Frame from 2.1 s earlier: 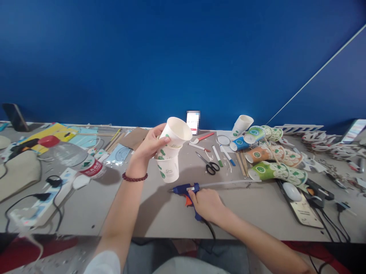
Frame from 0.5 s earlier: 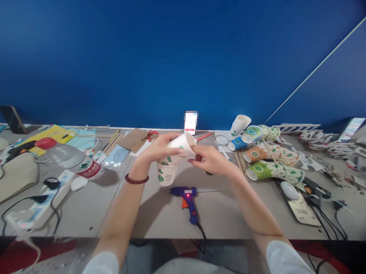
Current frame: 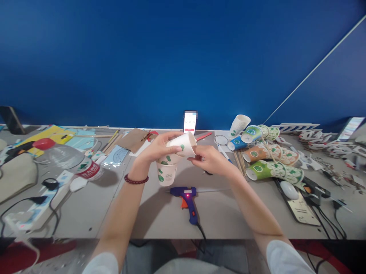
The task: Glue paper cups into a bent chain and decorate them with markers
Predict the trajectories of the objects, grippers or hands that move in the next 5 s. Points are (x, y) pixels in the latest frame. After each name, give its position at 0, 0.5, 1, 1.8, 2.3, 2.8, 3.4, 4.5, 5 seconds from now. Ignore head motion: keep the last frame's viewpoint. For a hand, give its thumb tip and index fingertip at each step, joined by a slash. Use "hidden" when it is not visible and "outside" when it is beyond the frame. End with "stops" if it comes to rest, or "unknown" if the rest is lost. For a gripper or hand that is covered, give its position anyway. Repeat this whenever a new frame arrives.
left hand: (182, 149)/(187, 135) (183, 148)/(186, 135) (183, 148)/(186, 135) (183, 146)/(187, 137) (183, 140)/(192, 142) (185, 142)/(193, 142) (185, 142)/(193, 141) (188, 143)/(190, 137) (188, 144)/(190, 137)
right hand: (191, 159)/(189, 159) (189, 159)/(189, 160) (188, 160)/(187, 160) (188, 160)/(184, 157) (193, 160)/(188, 153) (193, 159)/(194, 161) (192, 159)/(192, 161) (193, 157)/(195, 160) (192, 158)/(197, 162)

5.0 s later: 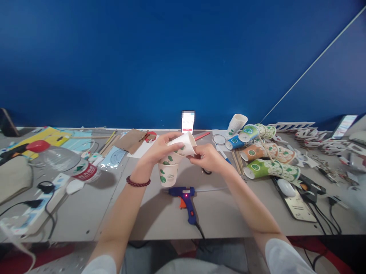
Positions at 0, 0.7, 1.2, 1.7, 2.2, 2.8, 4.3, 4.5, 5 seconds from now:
right hand: (190, 158)/(195, 162) (190, 159)/(192, 163) (189, 159)/(194, 162) (189, 159)/(194, 163) (189, 160)/(197, 163) (190, 160)/(198, 165) (187, 162)/(185, 162) stops

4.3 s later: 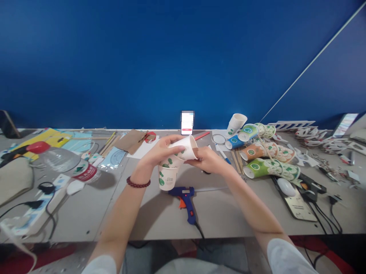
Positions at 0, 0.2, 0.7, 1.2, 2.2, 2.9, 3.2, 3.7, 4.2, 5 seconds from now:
right hand: (186, 162)/(184, 162) (186, 163)/(184, 162) (186, 163)/(184, 162) (187, 161)/(190, 161) (186, 161)/(191, 164) (185, 162)/(187, 164) (185, 162)/(188, 165) (186, 162)/(188, 161) stops

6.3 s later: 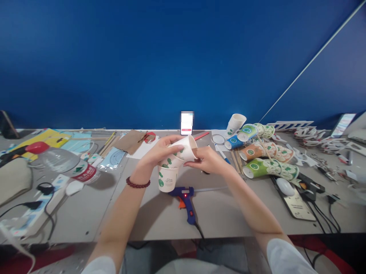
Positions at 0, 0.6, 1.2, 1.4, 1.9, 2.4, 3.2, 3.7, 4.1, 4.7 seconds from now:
chain of white leaf-print paper cups: (172, 162) (172, 162) (172, 162) (172, 162) (172, 162) (171, 162) (173, 163) (174, 163) (173, 162) (179, 143)
left hand: (184, 147)/(188, 141) (185, 149)/(189, 141) (185, 149)/(188, 141) (186, 149)/(189, 142) (185, 149)/(189, 142) (185, 149)/(189, 142) (184, 146)/(189, 143) (185, 146)/(190, 143) (184, 145)/(189, 141) (177, 134)/(175, 123)
right hand: (184, 165)/(188, 163) (184, 164)/(184, 165) (183, 165)/(186, 165) (184, 164)/(187, 167) (183, 164)/(187, 166) (182, 165)/(187, 166) (186, 162)/(182, 163) (186, 163)/(183, 163) (185, 162)/(183, 160) (192, 141)/(198, 129)

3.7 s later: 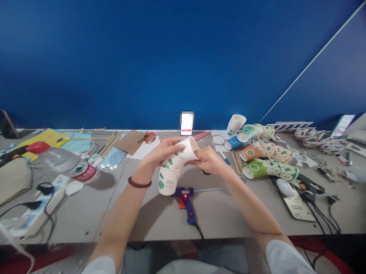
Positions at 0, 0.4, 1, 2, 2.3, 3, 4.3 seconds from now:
chain of white leaf-print paper cups: (174, 164) (173, 162) (179, 143) (182, 143) (177, 139) (176, 137) (178, 140)
blue hot glue gun: (185, 196) (185, 196) (185, 196) (185, 196) (185, 196) (185, 196) (212, 183)
left hand: (185, 146)/(190, 143) (184, 145)/(189, 141) (177, 135)/(175, 124) (184, 143)/(185, 136) (183, 141)/(181, 132) (182, 148)/(179, 128) (180, 149)/(179, 133)
right hand: (187, 163)/(183, 163) (185, 162)/(183, 160) (192, 142)/(198, 129) (195, 141)/(195, 131) (200, 156)/(201, 157) (185, 204)/(194, 212) (204, 193)/(203, 189)

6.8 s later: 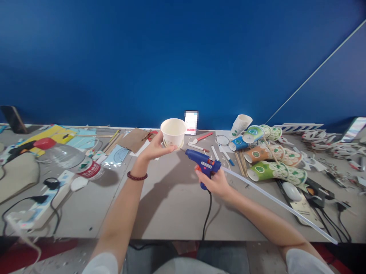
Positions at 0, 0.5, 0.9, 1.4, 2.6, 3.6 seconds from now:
chain of white leaf-print paper cups: (173, 135) (176, 136) (178, 137) (181, 140) stops
left hand: (177, 147)/(175, 127) (179, 148)/(177, 128) (180, 150)/(180, 131) (181, 150)/(181, 130) stops

